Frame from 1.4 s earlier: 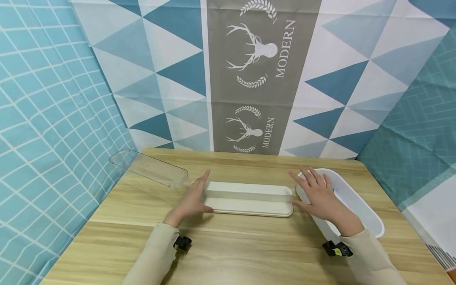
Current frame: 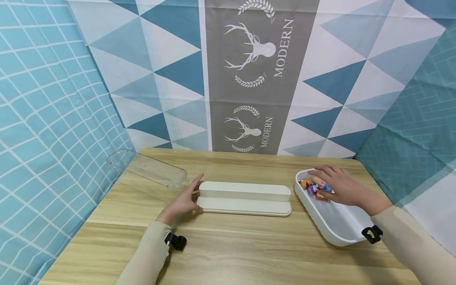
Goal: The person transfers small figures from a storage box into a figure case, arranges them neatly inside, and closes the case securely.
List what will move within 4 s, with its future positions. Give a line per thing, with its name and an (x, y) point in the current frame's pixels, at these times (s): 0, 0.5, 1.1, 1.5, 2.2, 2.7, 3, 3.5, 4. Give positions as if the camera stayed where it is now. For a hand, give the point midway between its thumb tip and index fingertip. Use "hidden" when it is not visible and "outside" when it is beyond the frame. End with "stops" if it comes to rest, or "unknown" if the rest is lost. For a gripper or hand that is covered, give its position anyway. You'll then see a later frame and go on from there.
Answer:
orange tiger figure: (322, 197) (322, 197) (322, 195) (322, 196) (323, 195) (325, 195) (323, 193) (323, 187) (323, 179)
right hand: (312, 185) (315, 188) (317, 194) (320, 196) (324, 198) (327, 199) (324, 196) (322, 189) (323, 177)

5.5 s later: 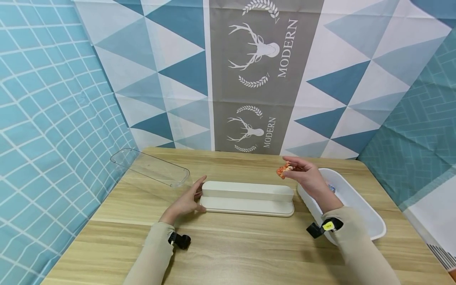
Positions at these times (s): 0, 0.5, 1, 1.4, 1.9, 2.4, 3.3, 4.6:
orange tiger figure: (284, 169) (271, 172) (255, 179) (243, 184) (231, 190) (222, 198) stops
right hand: (280, 167) (269, 172) (252, 178) (238, 184) (225, 191) (216, 199) stops

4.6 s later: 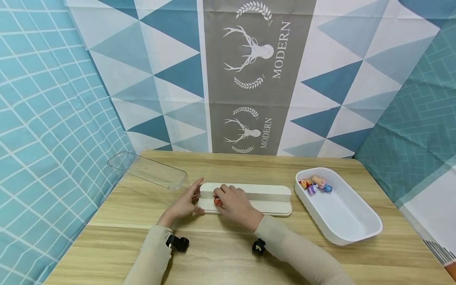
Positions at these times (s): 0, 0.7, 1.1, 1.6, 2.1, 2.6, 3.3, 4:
right hand: (212, 201) (221, 203) (227, 200) (244, 195) (263, 188) (280, 180) (300, 173) (310, 182)

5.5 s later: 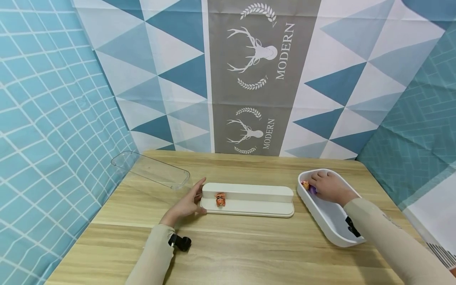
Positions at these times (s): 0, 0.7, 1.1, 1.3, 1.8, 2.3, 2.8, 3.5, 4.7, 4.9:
purple figure: (313, 189) (314, 180) (314, 173) (313, 172) (309, 168) (298, 169) (286, 173) (270, 183) (246, 199) (244, 198)
right hand: (310, 190) (311, 183) (313, 177) (312, 175) (306, 169) (295, 168) (284, 172) (267, 181) (241, 200) (238, 200)

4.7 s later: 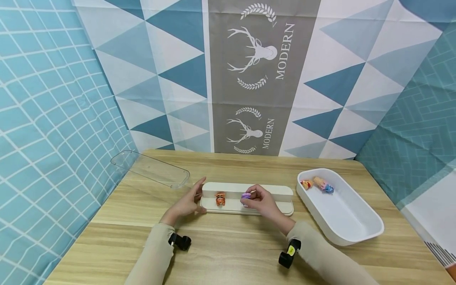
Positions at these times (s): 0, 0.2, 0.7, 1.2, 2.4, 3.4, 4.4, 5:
purple figure: (246, 198) (244, 198) (241, 198) (236, 200) stops
right hand: (241, 199) (238, 199) (233, 200) (230, 204) (230, 202) (243, 200) (272, 188) (286, 183)

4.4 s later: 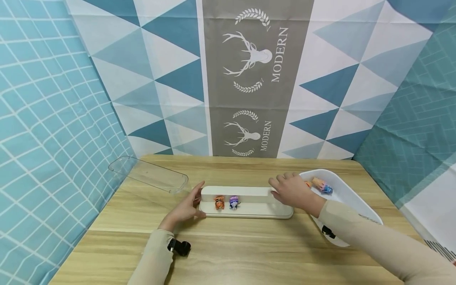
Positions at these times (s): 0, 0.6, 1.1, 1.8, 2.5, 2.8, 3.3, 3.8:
right hand: (270, 190) (284, 185) (296, 178) (307, 180) (315, 185) (317, 185) (319, 189) (320, 191)

